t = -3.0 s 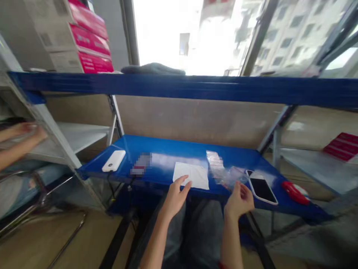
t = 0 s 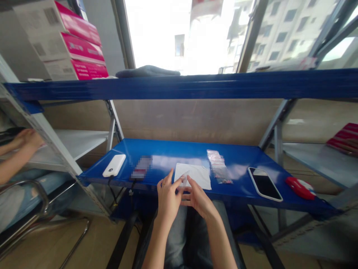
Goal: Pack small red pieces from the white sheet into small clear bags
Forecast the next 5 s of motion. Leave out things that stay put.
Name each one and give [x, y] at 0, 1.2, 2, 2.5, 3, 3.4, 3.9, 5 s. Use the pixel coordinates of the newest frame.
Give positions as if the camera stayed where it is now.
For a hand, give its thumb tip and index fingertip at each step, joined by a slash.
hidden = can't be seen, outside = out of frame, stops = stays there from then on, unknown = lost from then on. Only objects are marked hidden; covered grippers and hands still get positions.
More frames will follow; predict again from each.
small clear zip bag: [185, 181] [179, 181] [231, 185] [227, 185] [215, 188] [207, 188] [192, 171] [190, 170]
right hand: [187, 177]/[182, 179] [170, 187]/[189, 172] [223, 182]/[233, 182] [224, 183]/[227, 182] [219, 181]/[216, 179] [209, 178]/[207, 178] [202, 182]/[199, 185] [197, 183]/[196, 185]

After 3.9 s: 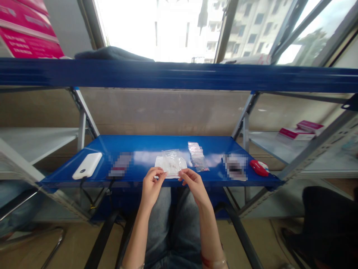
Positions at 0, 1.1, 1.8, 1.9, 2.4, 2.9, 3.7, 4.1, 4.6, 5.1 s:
small clear zip bag: [171, 163] [169, 162] [169, 163] [169, 165] [171, 168] [167, 166] [163, 173] [162, 174] [169, 170] [169, 170]
left hand: [166, 173]/[165, 175] [168, 174]/[168, 175] [164, 173]/[164, 174] [165, 174]/[164, 175] [167, 174]/[168, 175] [165, 175]/[160, 162] [154, 168]/[154, 165] [149, 168]/[151, 166] [165, 176]/[164, 176] [164, 174]/[164, 177]
right hand: [180, 172]/[179, 175] [176, 174]/[175, 175] [174, 173]/[174, 174] [173, 174]/[173, 175] [174, 173]/[173, 175] [174, 176]/[173, 178] [173, 179]/[172, 182] [172, 179]/[171, 182] [175, 174]/[175, 175] [173, 173]/[172, 174]

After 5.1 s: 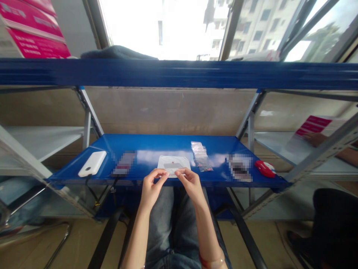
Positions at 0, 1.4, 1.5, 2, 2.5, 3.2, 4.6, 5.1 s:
small clear zip bag: [172, 169] [148, 162] [146, 165] [146, 156] [149, 154] stops
small clear zip bag: hidden hidden hidden hidden [204, 164] [200, 166] [170, 180] [167, 182]
left hand: [168, 173]/[168, 176] [144, 170]/[142, 165] [142, 172]/[142, 167] [146, 166]/[152, 163] [144, 165]/[150, 160] [169, 162]/[169, 157] [175, 176]/[175, 183] [170, 174]/[167, 183]
right hand: [177, 172]/[175, 173] [153, 178]/[152, 167] [150, 182]/[146, 173] [148, 169]/[146, 167] [172, 157]/[170, 152] [201, 163]/[204, 160] [171, 168]/[175, 181] [169, 169]/[173, 183]

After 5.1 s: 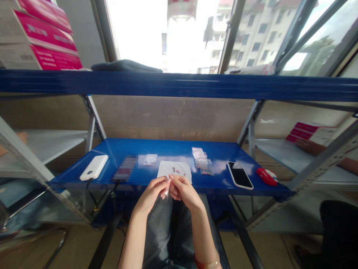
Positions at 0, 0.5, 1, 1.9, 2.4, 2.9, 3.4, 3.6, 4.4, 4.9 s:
small clear zip bag: [167, 188] [166, 185] [170, 180] [169, 179] [170, 177] [173, 176] [174, 176] [174, 174] [166, 164] [164, 167]
left hand: [171, 179]/[167, 188] [166, 176]/[161, 186] [168, 181]/[173, 173] [170, 178]/[172, 173] [170, 180]/[170, 176] [168, 182]/[169, 171] [169, 181]/[170, 173] [168, 180]/[169, 171] [162, 174]/[161, 174] [160, 175]/[160, 176]
right hand: [170, 174]/[174, 188] [172, 178]/[175, 189] [170, 175]/[173, 187] [174, 174]/[172, 173] [174, 173]/[176, 172] [169, 177]/[188, 167] [170, 177]/[188, 167] [169, 177]/[188, 166] [173, 172]/[172, 174] [171, 173]/[171, 176]

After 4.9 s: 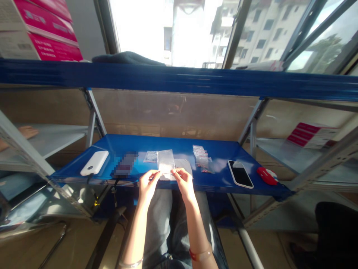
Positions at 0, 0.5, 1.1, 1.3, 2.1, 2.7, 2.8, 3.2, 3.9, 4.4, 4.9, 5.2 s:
small clear zip bag: [166, 164] [165, 166] [172, 193] [168, 196] [148, 184] [143, 161] [144, 156] [151, 154] [150, 158] stops
small clear zip bag: hidden hidden hidden hidden hidden hidden hidden [207, 166] [207, 166] [208, 169] [177, 195] [170, 212]
left hand: [161, 172]/[161, 173] [159, 178]/[159, 178] [166, 204]/[165, 208] [167, 205]/[167, 208] [151, 191]/[154, 186] [143, 161]/[141, 158] [146, 157]/[142, 151] [150, 158]/[147, 151] [150, 163]/[150, 162] [140, 170]/[140, 168] [173, 199]/[174, 201] [172, 207]/[173, 209]
right hand: [173, 170]/[172, 173] [170, 177]/[170, 180] [175, 208]/[174, 212] [174, 207]/[173, 210] [153, 190]/[154, 191] [147, 164]/[145, 168] [151, 161]/[150, 164] [155, 156]/[156, 161] [186, 155]/[182, 155] [209, 160]/[209, 161] [180, 188]/[176, 189] [173, 209]/[169, 210]

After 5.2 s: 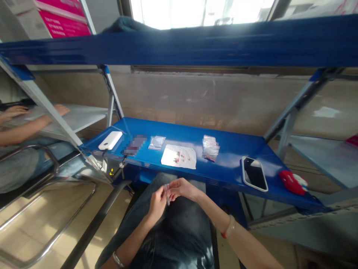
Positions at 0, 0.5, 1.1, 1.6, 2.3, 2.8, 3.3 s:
small clear zip bag: [167, 194] [172, 194] [166, 194] [164, 191] [164, 190] [169, 193] [174, 191]
left hand: [169, 190]/[171, 192] [176, 192]/[173, 194] [167, 183]/[166, 192] [165, 186]/[163, 193] [165, 187]/[165, 188] [172, 191]/[176, 187] [171, 195]/[180, 193]
right hand: [168, 192]/[166, 192] [168, 189]/[171, 192] [164, 181]/[167, 188] [165, 185]/[168, 190] [167, 185]/[166, 188] [172, 187]/[175, 193] [177, 185]/[171, 189]

